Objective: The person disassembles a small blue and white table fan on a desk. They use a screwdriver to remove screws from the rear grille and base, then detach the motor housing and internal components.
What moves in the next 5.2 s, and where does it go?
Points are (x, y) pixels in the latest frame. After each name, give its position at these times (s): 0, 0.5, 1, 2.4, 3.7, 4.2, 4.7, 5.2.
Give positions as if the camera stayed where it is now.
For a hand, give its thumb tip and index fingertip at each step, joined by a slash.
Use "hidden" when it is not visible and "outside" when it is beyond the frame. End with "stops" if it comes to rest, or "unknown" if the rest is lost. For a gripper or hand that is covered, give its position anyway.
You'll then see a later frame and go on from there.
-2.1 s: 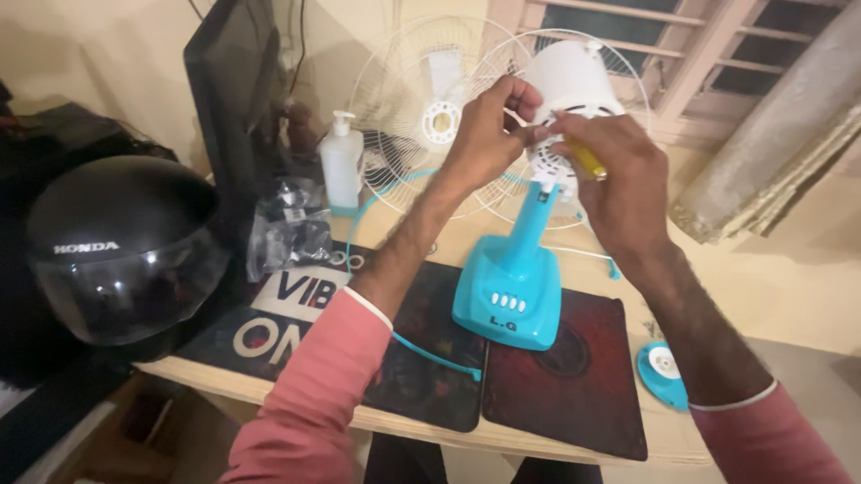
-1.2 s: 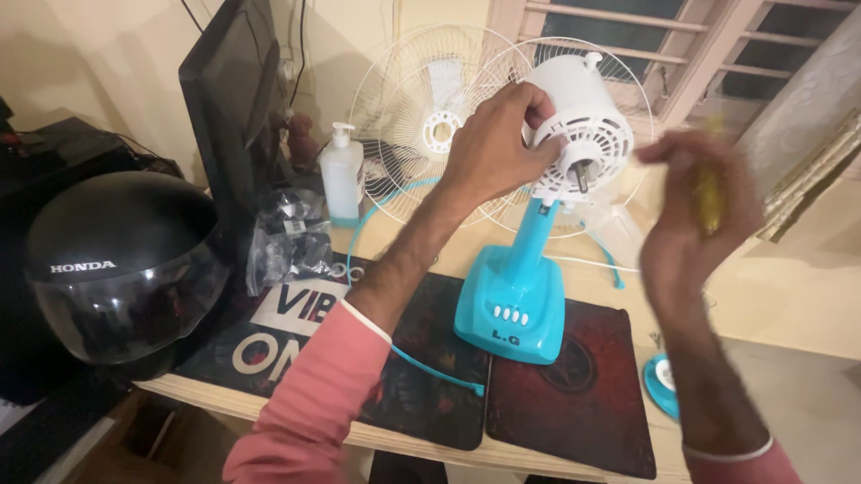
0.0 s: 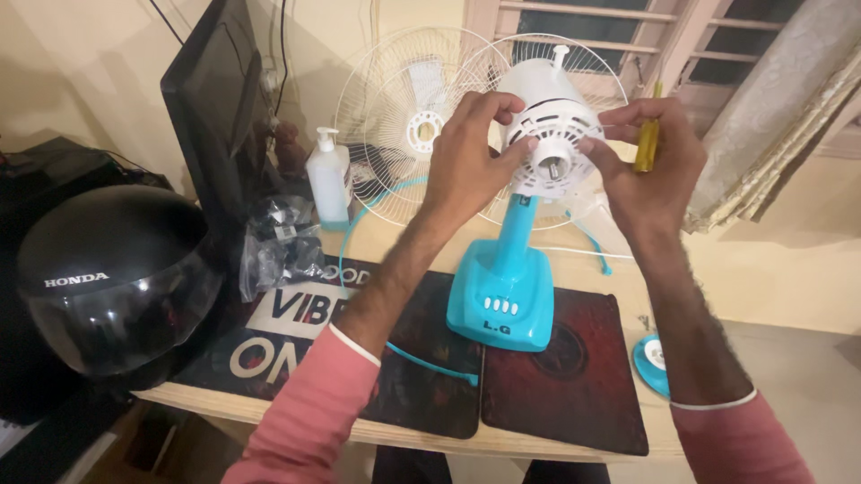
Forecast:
yellow-handled screwdriver: (648, 137) (664, 157) (556, 241) (457, 246) (572, 272) (632, 149) (635, 144) (632, 155)
white vented front motor cover: (554, 152) (554, 178) (465, 231) (424, 206) (427, 198) stops
left hand: (531, 144)/(519, 108) (530, 155)/(519, 123) (439, 231)/(433, 205) (410, 205)/(397, 200) (478, 143)/(472, 131) (515, 148)/(505, 131) (516, 146)/(505, 128) (516, 153)/(506, 132)
right hand: (579, 142)/(621, 117) (590, 163)/(635, 138) (500, 238)/(519, 224) (458, 258)/(447, 248) (539, 245)/(554, 239) (591, 143)/(618, 120) (594, 140)/(613, 117) (595, 148)/(613, 128)

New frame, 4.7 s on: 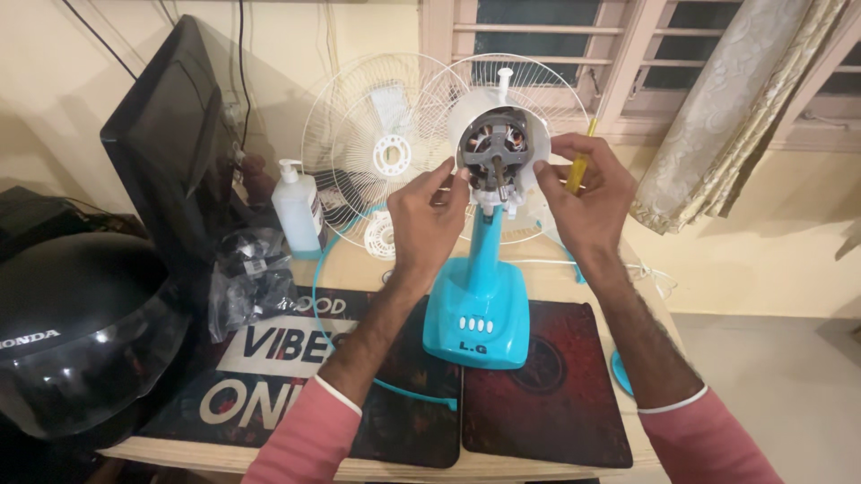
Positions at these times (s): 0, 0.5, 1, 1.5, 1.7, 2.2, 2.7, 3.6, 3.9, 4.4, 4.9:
yellow-handled screwdriver: (580, 164) (579, 175) (573, 170) (569, 174) (564, 178) (567, 178) (580, 182) (527, 223) (540, 223) (521, 242) (565, 215)
white motor housing shell: (498, 112) (499, 111) (494, 104) (494, 102) (491, 103) (494, 108) (501, 111) (502, 112) (517, 122) (508, 144) (510, 147)
left hand: (465, 174)/(454, 156) (466, 180)/(456, 160) (461, 172)/(454, 152) (452, 172)/(454, 149) (452, 174)/(450, 156) (465, 134)/(450, 120) (473, 154)/(452, 120) (467, 160)/(475, 149) (449, 149)/(483, 159) (445, 144)/(471, 150) (444, 154)/(469, 155)
right hand: (541, 163)/(556, 139) (543, 170)/(558, 150) (535, 161)/(552, 145) (535, 159)/(546, 147) (535, 160)/(542, 149) (535, 158)/(545, 147) (548, 163)/(561, 150) (491, 242)/(510, 208) (490, 241)/(528, 216) (469, 236)/(520, 230) (526, 215)/(563, 201)

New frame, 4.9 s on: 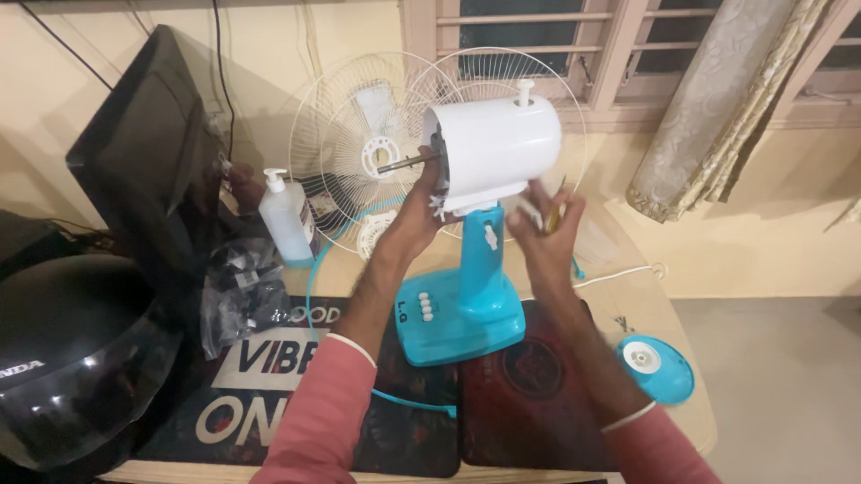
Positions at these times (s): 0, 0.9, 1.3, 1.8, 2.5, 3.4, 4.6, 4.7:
yellow-handled screwdriver: (554, 215) (563, 162) (564, 158) (561, 156) (575, 146) stops
white motor housing shell: (498, 145) (496, 139) (500, 132) (492, 137) (509, 133) (514, 133) (506, 134) (507, 137)
left hand: (428, 158)/(455, 156) (354, 147)/(376, 130) (486, 204)/(431, 81) (475, 172)/(427, 93) (441, 202)/(415, 96) (434, 174)/(419, 153) (479, 192)/(448, 100) (477, 197)/(447, 105)
right hand: (514, 217)/(552, 200) (525, 157)/(557, 143) (527, 152)/(562, 143) (522, 149)/(558, 140) (544, 145)/(560, 121) (551, 143)/(569, 124) (539, 150)/(561, 126) (536, 154)/(564, 126)

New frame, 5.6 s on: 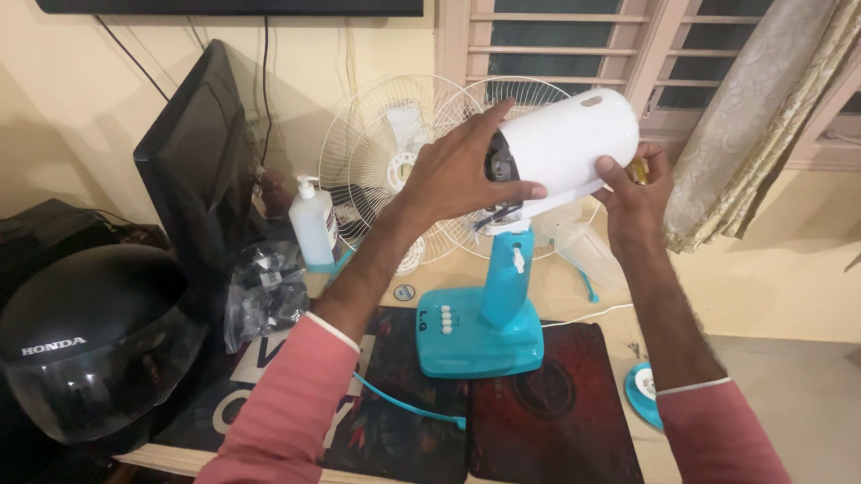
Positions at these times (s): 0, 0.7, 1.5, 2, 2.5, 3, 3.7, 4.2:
yellow-handled screwdriver: (639, 169) (672, 177) hidden hidden hidden hidden hidden hidden
white motor housing shell: (569, 145) (620, 139) (592, 46) (547, 54) (384, 130) (357, 263) (367, 265) (363, 266)
left hand: (541, 199)/(505, 99) (591, 181)/(555, 84) (565, 66)/(538, 12) (537, 29)/(510, 20) (399, 163)/(343, 150) (380, 294)/(326, 274) (381, 294)/(326, 271) (374, 277)/(316, 258)
right hand: (602, 161)/(632, 153) (651, 155)/(662, 156) (639, 50)/(627, 66) (575, 106)/(588, 108) (564, 124)/(558, 135) stops

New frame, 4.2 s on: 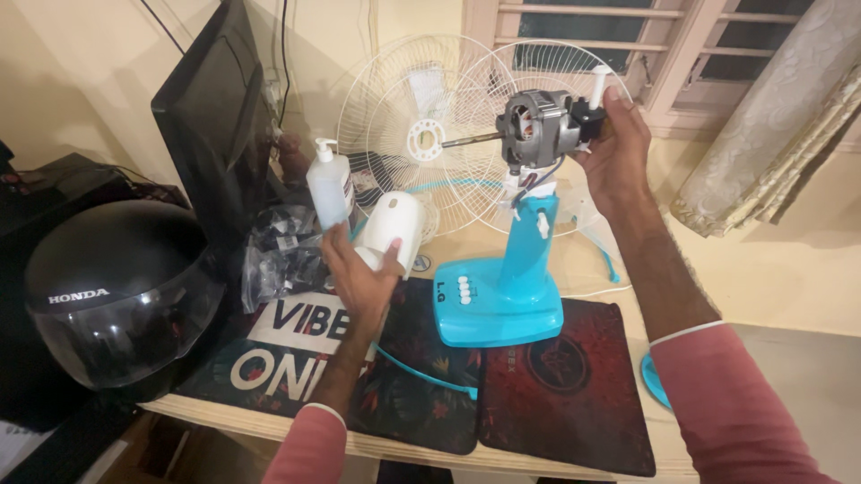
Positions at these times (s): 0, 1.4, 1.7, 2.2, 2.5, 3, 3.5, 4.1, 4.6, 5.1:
left hand: (399, 244)/(341, 222) (478, 122)/(484, 116) (474, 118)/(476, 122) (473, 119)/(475, 133) (475, 116)/(478, 128) (485, 121)/(475, 125) (494, 203)/(477, 174) (536, 223)/(526, 204) (552, 225)/(526, 203) (528, 210)/(511, 193)
right hand: (615, 94)/(599, 95) (517, 239)/(556, 219) (516, 240)/(556, 224) (516, 241)/(556, 225) (518, 242)/(557, 227) (519, 239)/(555, 225) (519, 239)/(557, 232) (524, 239)/(555, 220) (539, 247)/(543, 211) (544, 247)/(567, 230)

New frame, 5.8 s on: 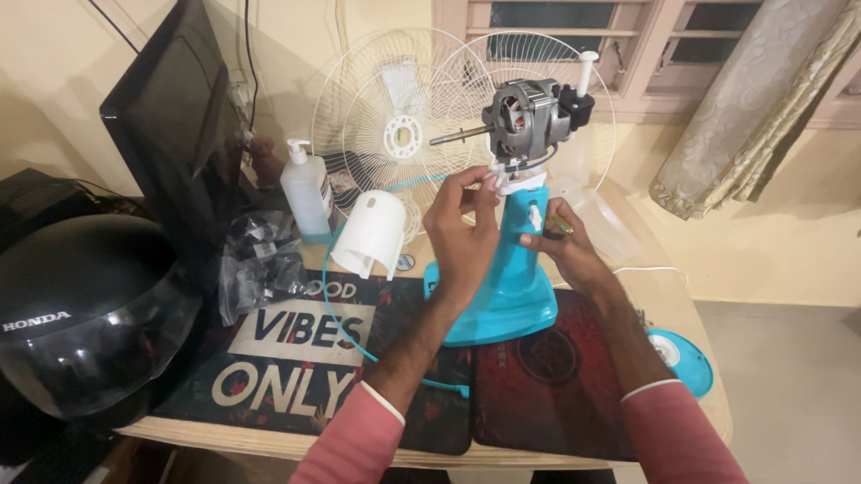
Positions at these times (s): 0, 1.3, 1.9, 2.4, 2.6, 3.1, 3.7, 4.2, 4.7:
yellow-handled screwdriver: (558, 226) (556, 230) (555, 230) (548, 201) (548, 188) (546, 203) (546, 212) stops
left hand: (491, 182)/(487, 172) (526, 152)/(486, 111) (535, 153)/(506, 118) (529, 150)/(490, 114) (526, 142)/(486, 115) (541, 150)/(498, 125) (540, 170)/(524, 142) (536, 166)/(527, 150) (557, 168)/(528, 147)
right hand: (522, 239)/(552, 226) (520, 239)/(546, 226) (503, 241)/(548, 220) (491, 214)/(544, 193) (494, 216)/(540, 186) (507, 221)/(527, 180) (503, 213)/(529, 188) (498, 213)/(511, 195) (511, 223)/(513, 193)

